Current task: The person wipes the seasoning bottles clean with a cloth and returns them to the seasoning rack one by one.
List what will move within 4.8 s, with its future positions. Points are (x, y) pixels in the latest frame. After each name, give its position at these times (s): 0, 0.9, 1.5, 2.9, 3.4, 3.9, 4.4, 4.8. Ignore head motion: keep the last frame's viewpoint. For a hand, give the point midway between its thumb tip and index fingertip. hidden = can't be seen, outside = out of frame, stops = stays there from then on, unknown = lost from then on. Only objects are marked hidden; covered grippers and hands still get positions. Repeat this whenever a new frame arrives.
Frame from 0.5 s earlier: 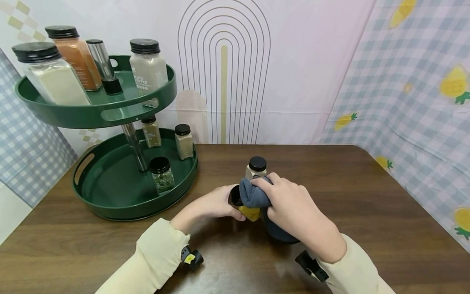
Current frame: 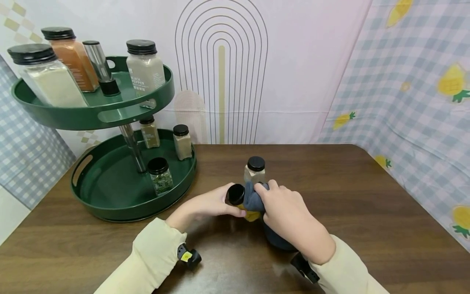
dark blue-grey cloth: (260, 207) (275, 196) (257, 204) (262, 212) (270, 213) (260, 211) (258, 210) (262, 217)
left hand: (249, 207) (247, 199) (244, 196) (246, 198) (245, 197) (246, 194) (244, 195) (240, 195)
right hand: (264, 199) (281, 191) (262, 198) (270, 209) (278, 207) (255, 190) (264, 208) (267, 212)

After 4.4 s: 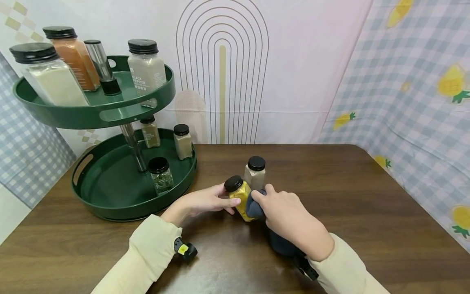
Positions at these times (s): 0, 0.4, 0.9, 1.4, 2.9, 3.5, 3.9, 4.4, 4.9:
dark blue-grey cloth: (258, 210) (262, 216) (268, 204) (258, 209) (256, 210) (263, 215) (259, 208) (261, 218) (264, 200)
right hand: (264, 208) (268, 211) (266, 188) (265, 207) (263, 210) (271, 210) (259, 194) (269, 216) (270, 194)

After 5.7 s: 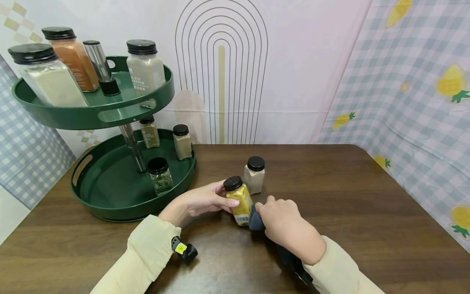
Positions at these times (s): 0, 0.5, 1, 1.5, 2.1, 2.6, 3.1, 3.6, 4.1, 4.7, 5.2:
dark blue-grey cloth: (257, 220) (264, 206) (259, 210) (256, 219) (262, 210) (254, 217) (262, 217) (260, 210) stops
right hand: (267, 220) (271, 202) (266, 207) (265, 217) (265, 191) (261, 215) (271, 210) (258, 193) (266, 210) (258, 189) (267, 212)

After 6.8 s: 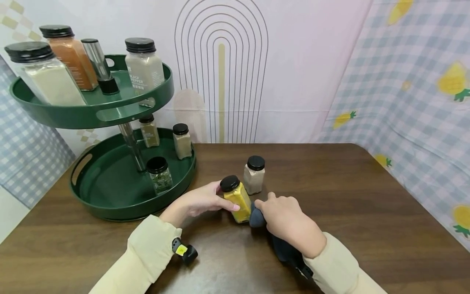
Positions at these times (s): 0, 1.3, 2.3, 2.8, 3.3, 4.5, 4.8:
yellow spice jar with black lid: (236, 198) (224, 169) stops
dark blue-grey cloth: (258, 218) (254, 198) (264, 194) (254, 200) (266, 210) (253, 204) (264, 207)
left hand: (241, 198) (234, 171) (226, 163) (227, 164) (227, 162) stops
right hand: (265, 216) (258, 183) (266, 173) (256, 185) (268, 185) (252, 191) (261, 187)

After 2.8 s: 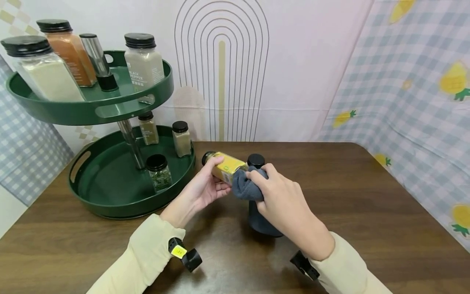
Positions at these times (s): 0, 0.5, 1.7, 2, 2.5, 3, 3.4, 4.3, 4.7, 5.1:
yellow spice jar with black lid: (225, 167) (227, 167) (222, 164) (225, 165) (224, 167) (226, 165) (227, 169) (227, 163) (229, 164) (234, 174)
dark blue-grey cloth: (254, 198) (266, 208) (253, 203) (264, 206) (255, 198) (260, 207) (268, 198) (258, 204) (269, 204) (263, 202)
right hand: (256, 184) (268, 183) (252, 189) (262, 186) (256, 181) (259, 188) (270, 175) (261, 184) (271, 179) (267, 179)

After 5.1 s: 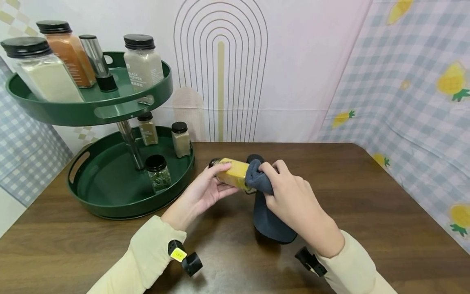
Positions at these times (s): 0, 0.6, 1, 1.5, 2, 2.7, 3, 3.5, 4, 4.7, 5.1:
dark blue-grey cloth: (262, 202) (271, 212) (262, 198) (259, 203) (257, 213) (261, 193) (256, 198) (262, 205) (267, 192) (256, 210) (266, 217)
left hand: (230, 163) (225, 158) (230, 162) (229, 162) (221, 157) (225, 158) (222, 158) (221, 155) (224, 157) (219, 156) (220, 154)
right hand: (265, 179) (271, 183) (268, 174) (263, 183) (258, 196) (266, 174) (258, 182) (264, 188) (271, 171) (257, 192) (265, 196)

